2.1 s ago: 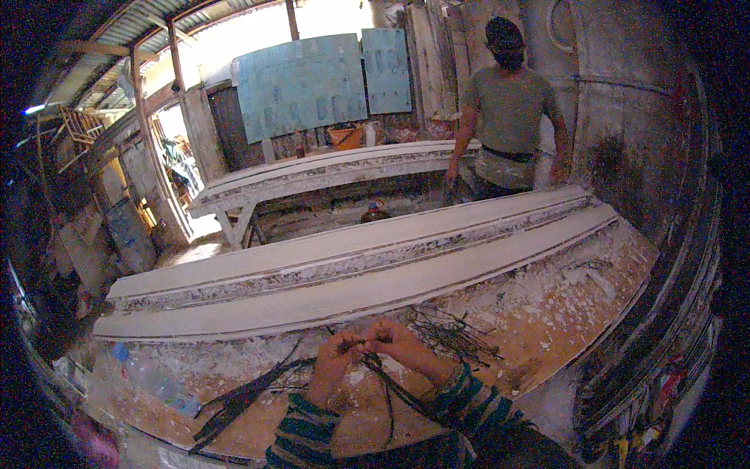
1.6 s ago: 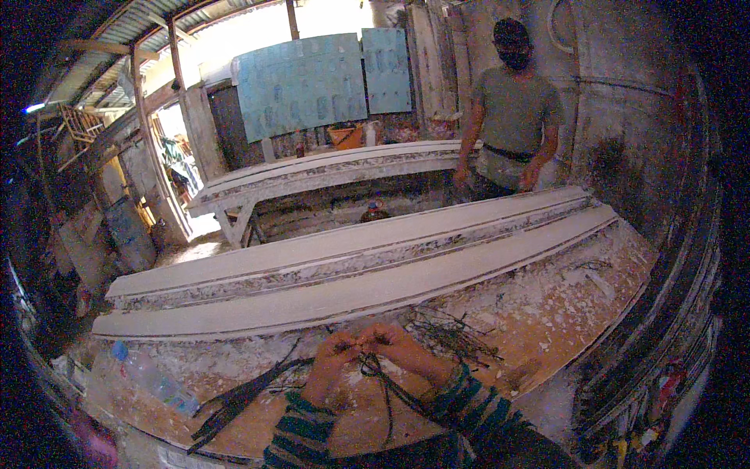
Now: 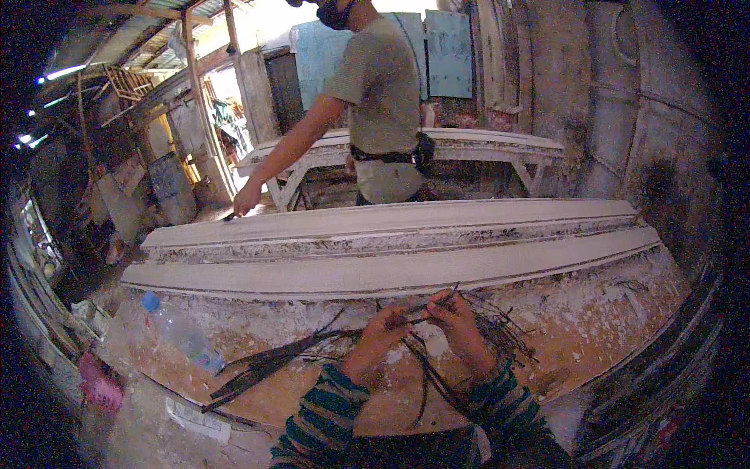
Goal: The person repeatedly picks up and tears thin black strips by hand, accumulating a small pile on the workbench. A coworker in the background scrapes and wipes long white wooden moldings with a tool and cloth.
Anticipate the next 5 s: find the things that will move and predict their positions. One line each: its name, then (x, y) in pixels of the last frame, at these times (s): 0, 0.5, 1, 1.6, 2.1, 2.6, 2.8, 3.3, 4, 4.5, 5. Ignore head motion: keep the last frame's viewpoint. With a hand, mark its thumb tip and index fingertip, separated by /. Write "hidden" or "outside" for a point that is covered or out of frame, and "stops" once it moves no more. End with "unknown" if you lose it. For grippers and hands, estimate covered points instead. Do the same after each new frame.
thin black strip: (420, 308) (407, 307) (399, 314) (438, 322) (399, 316) (393, 327) (405, 325) (419, 314) (407, 313) (390, 318) (404, 327)
left hand: (409, 326)/(408, 313) (391, 314)/(388, 317) (385, 309)/(382, 309) (431, 349)/(428, 347) (381, 303)/(377, 304) (385, 311)/(384, 309) (398, 312)/(394, 314) (410, 328)/(407, 328) (387, 314)/(383, 317) (383, 309)/(379, 309) (397, 320)/(393, 319)
right hand: (431, 307)/(434, 302) (432, 306)/(431, 302) (425, 318)/(421, 313) (444, 312)/(440, 299) (416, 335)/(415, 323) (414, 341)/(404, 342) (418, 343)/(416, 338) (429, 318)/(436, 316) (423, 324)/(426, 315) (410, 346)/(402, 345) (412, 345)/(416, 340)

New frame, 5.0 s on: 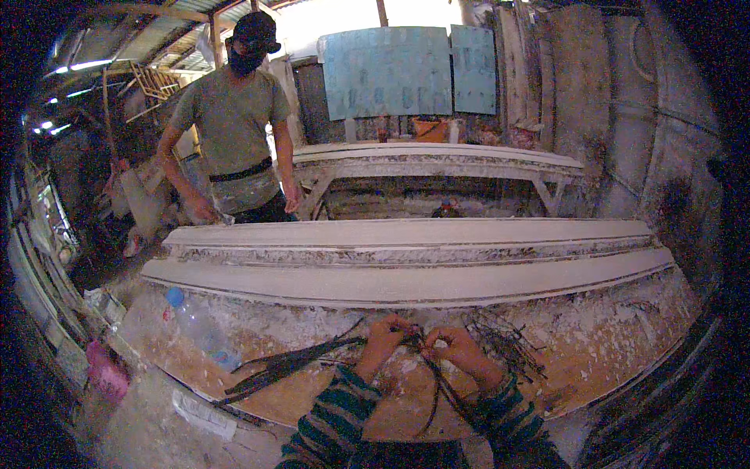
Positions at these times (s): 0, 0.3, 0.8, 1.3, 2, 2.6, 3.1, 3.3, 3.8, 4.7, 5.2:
thin black strip: (420, 338) (428, 330) (442, 332) (414, 330) (421, 334) (450, 334) (407, 327) (407, 328) (438, 338) (403, 328) (407, 330)
left hand: (412, 330)/(409, 329) (422, 339)/(418, 337) (431, 348)/(425, 348) (401, 317)/(397, 318) (410, 328)/(407, 325) (441, 356)/(436, 353) (392, 314)/(388, 315) (394, 314)/(392, 315) (422, 351)/(420, 349) (389, 316)/(385, 319) (401, 322)/(395, 325)
right hand: (426, 355)/(429, 350) (434, 338)/(442, 334) (453, 320)/(458, 318) (427, 343)/(425, 337) (432, 351)/(431, 343) (454, 318)/(454, 314) (422, 350)/(420, 343) (420, 359)/(416, 353) (444, 323)/(452, 321) (420, 358)/(416, 351) (417, 352)/(420, 349)

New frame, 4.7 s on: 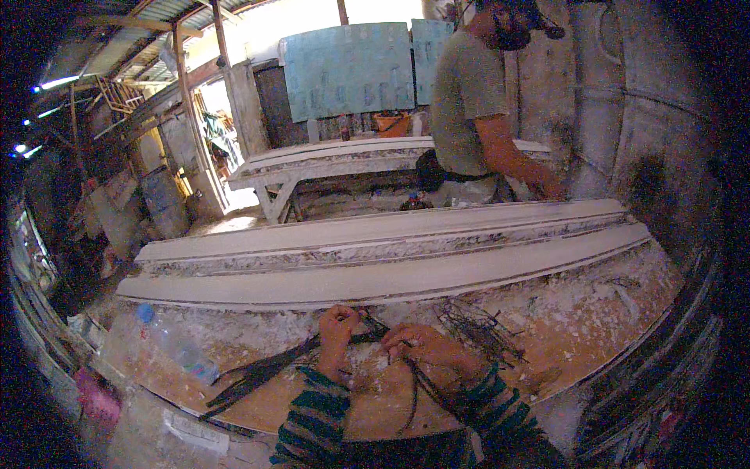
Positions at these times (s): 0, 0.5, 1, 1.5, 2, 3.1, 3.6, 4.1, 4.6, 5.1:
thin black strip: (375, 325) (380, 327) (414, 327) (400, 321) (374, 325) (413, 327) (382, 322) (373, 324) (382, 329) (398, 326)
left hand: (360, 314)/(357, 318) (373, 319)/(368, 322) (404, 346)/(399, 345) (390, 334)/(384, 335) (364, 316)/(357, 320) (412, 354)/(407, 355) (364, 316)/(357, 321) (361, 318)/(355, 319) (381, 330)/(376, 330) (392, 340)/(387, 344)
right hand: (396, 353)/(390, 347) (392, 348)/(394, 344) (424, 310)/(426, 308) (415, 314)/(418, 309) (386, 352)/(380, 353) (417, 312)/(418, 306) (405, 323)/(407, 320) (388, 352)/(385, 347) (393, 336)/(396, 335) (410, 317)/(414, 312)

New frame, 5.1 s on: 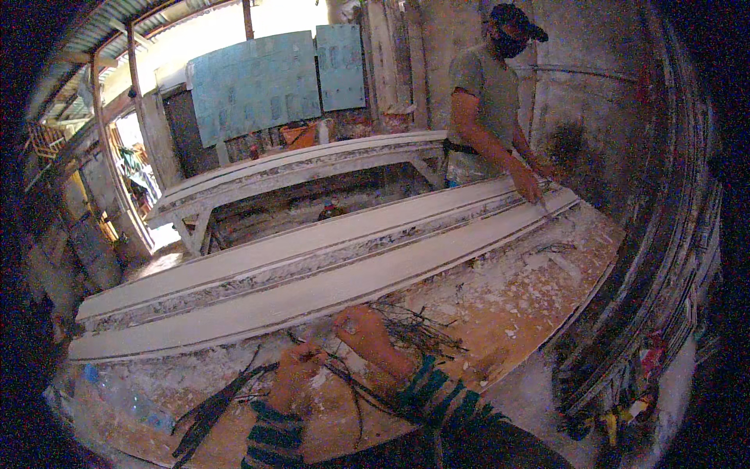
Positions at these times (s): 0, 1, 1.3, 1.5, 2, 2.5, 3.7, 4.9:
left hand: (326, 356)/(322, 360) (338, 370)/(332, 371) (335, 368)/(328, 373) (335, 366)/(327, 373) (330, 362)/(323, 372) (330, 362)/(320, 371) (329, 361)/(314, 370) (290, 335)/(290, 336)

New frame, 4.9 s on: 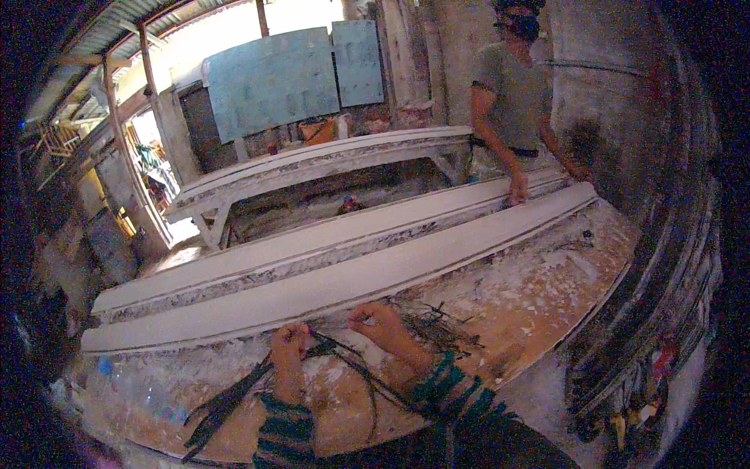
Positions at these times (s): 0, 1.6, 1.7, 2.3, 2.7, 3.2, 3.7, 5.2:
thin black strip: (330, 327) (322, 340) (321, 341) (340, 337) (411, 296) (403, 297) hidden hidden
long thin black strip: (371, 395) (371, 395) (371, 395) (371, 395) (371, 395) (371, 395) (364, 385) (330, 302)
left hand: (305, 328)/(305, 330) (298, 326)/(297, 330) (298, 326)/(297, 329) (312, 332)/(309, 329) (338, 356)/(343, 342) (349, 357)/(355, 345) (341, 342)/(340, 332) (293, 330)/(293, 321)
right hand: (349, 326)/(353, 320) (344, 357)/(344, 351) (344, 357)/(343, 351) (366, 347)/(369, 342) (418, 295)/(415, 291) (413, 287)/(414, 287) (358, 335)/(361, 325) (391, 292)/(380, 276)

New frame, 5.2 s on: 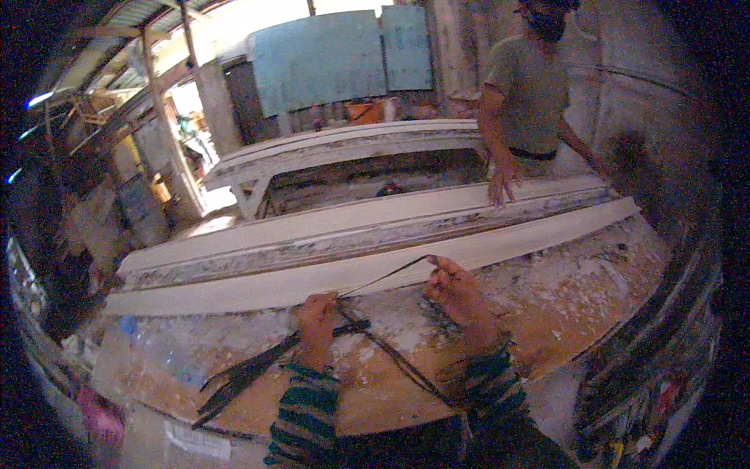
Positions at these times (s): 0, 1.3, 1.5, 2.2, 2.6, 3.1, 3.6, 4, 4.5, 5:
long thin black strip: (387, 276) (405, 274) (407, 275) (383, 252) (344, 256) (328, 281) (339, 288) (378, 241) (351, 249) (344, 256)
left hand: (332, 304)/(334, 295) (342, 309)/(339, 304) (342, 310)/(342, 308) (350, 308)/(346, 306) (366, 314)/(363, 314) (373, 315)/(365, 321) (364, 312)/(359, 318) (363, 312)/(359, 314) (366, 313)/(367, 308) (366, 313)/(366, 317)
right hand: (442, 273)/(431, 257) (457, 276)/(450, 252) (461, 274)/(454, 251) (451, 280)/(439, 256) (395, 305)/(389, 297) (386, 315)/(384, 313) stops

